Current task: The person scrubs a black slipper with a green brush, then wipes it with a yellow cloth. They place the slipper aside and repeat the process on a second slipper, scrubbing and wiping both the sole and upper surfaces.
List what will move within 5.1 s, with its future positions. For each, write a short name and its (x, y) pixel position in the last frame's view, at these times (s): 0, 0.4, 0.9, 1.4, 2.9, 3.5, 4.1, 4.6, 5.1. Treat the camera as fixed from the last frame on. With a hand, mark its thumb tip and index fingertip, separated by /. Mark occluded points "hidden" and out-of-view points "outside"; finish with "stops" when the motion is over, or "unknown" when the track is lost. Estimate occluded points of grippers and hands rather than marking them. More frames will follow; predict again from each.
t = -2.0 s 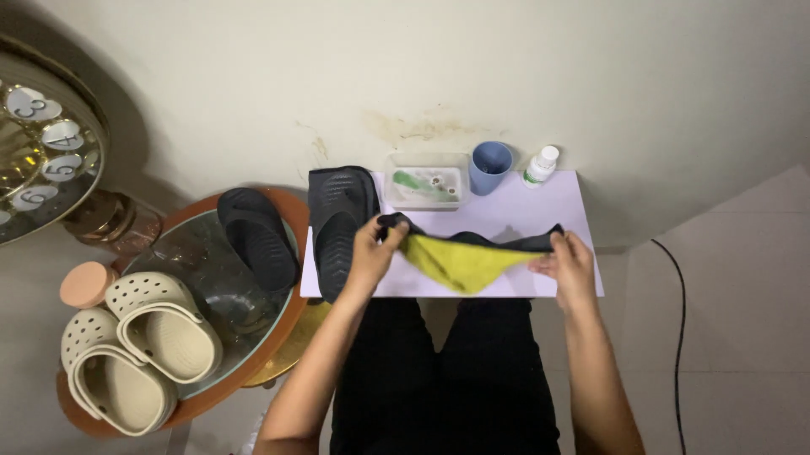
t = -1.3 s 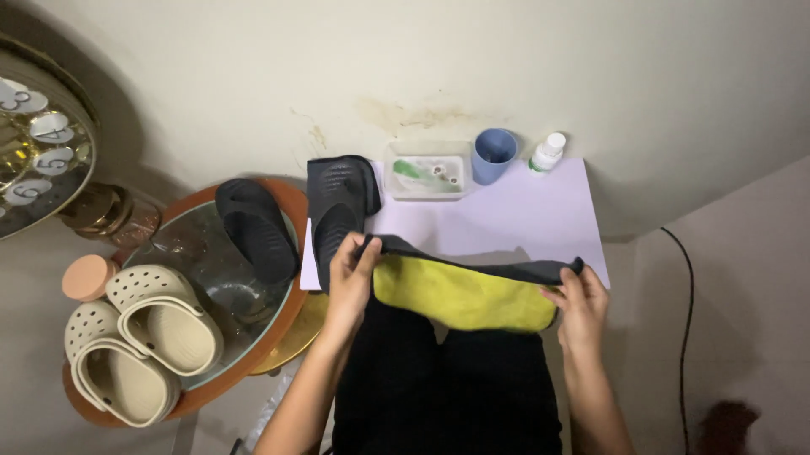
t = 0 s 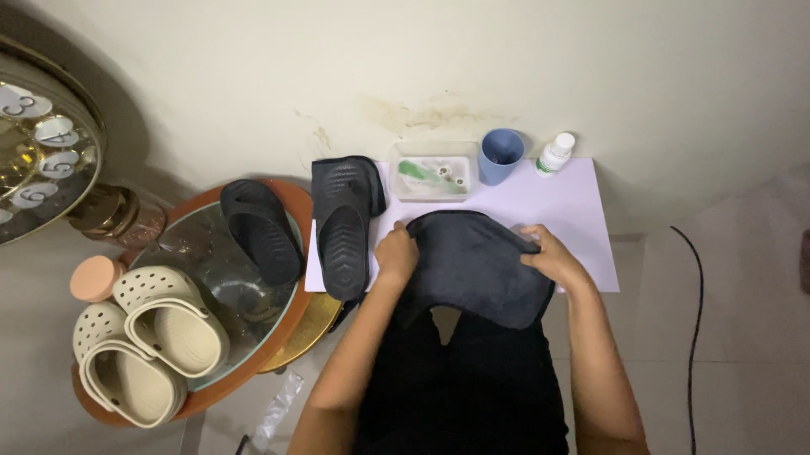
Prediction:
yellow cloth with dark grey back: (471, 267) (473, 222) (464, 264) stops
black slipper: (344, 231) (344, 231) (344, 231) (344, 231) (402, 264) (414, 258) (424, 246) stops
green brush: (420, 173) (420, 173) (420, 173) (420, 173) (415, 164) (422, 179) (432, 171) (439, 182) (442, 173)
left hand: (413, 239)/(400, 232) (387, 214)/(384, 202) (439, 299)/(438, 282) (434, 262)/(420, 219) (383, 332)/(372, 271) (435, 296)/(419, 232) (450, 283)/(438, 221) (451, 268)/(438, 222) (452, 269)/(436, 220)
right hand: (519, 262)/(521, 235) (577, 228)/(574, 223) (509, 270)/(514, 265) (478, 242)/(480, 223) (433, 180)/(425, 165) (432, 186)/(430, 184) (440, 187)/(437, 179) (450, 194)/(449, 191) (451, 194)/(451, 188)

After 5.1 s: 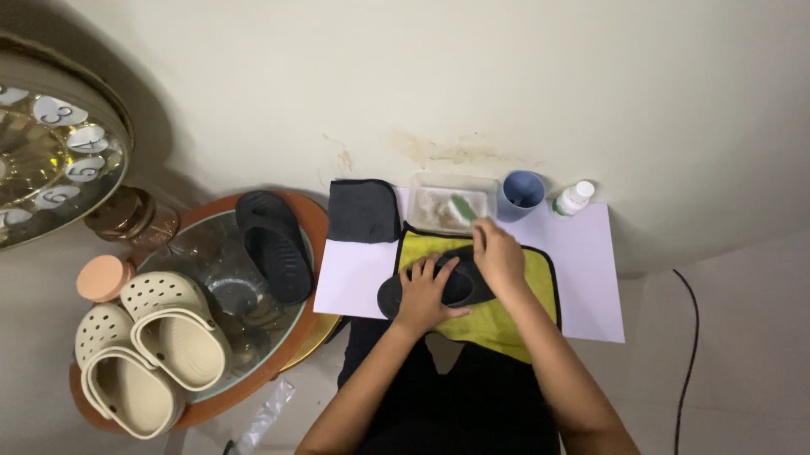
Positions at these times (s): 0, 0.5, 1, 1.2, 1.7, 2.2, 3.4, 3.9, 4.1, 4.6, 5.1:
green brush: (467, 212) (478, 220) (510, 285) (513, 271) (506, 294) (515, 277) (518, 279) (500, 288) (513, 300) (504, 286) (481, 273)
left hand: (467, 309)/(456, 258) (470, 306)/(458, 257) (468, 300)/(463, 255) (473, 302)/(464, 261) (479, 306)/(463, 266) (477, 308)/(464, 263) (455, 316)/(456, 260) (443, 321)/(458, 264) stops
right hand: (474, 234)/(473, 227) (485, 246)/(483, 233) (513, 320)/(515, 293) (518, 307)/(517, 278) (505, 334)/(507, 301) (520, 313)/(519, 285) (523, 310)/(517, 299) (503, 310)/(504, 310) (520, 328)/(516, 309) (512, 313)/(507, 294) (493, 292)/(492, 294)

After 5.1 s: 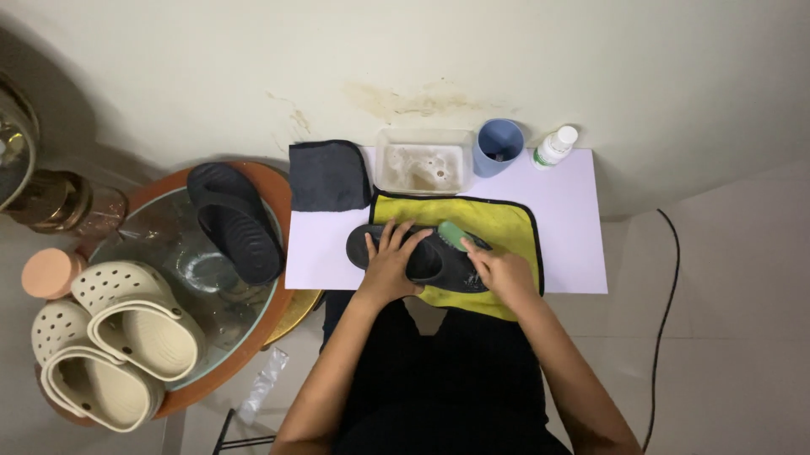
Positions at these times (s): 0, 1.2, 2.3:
green brush: (456, 238) (499, 252) (504, 256)
left hand: (418, 291)/(430, 232) (446, 286)/(420, 223) (444, 284)/(420, 223)
right hand: (471, 255)/(470, 257) (519, 274)/(508, 272) (519, 276)/(511, 270)

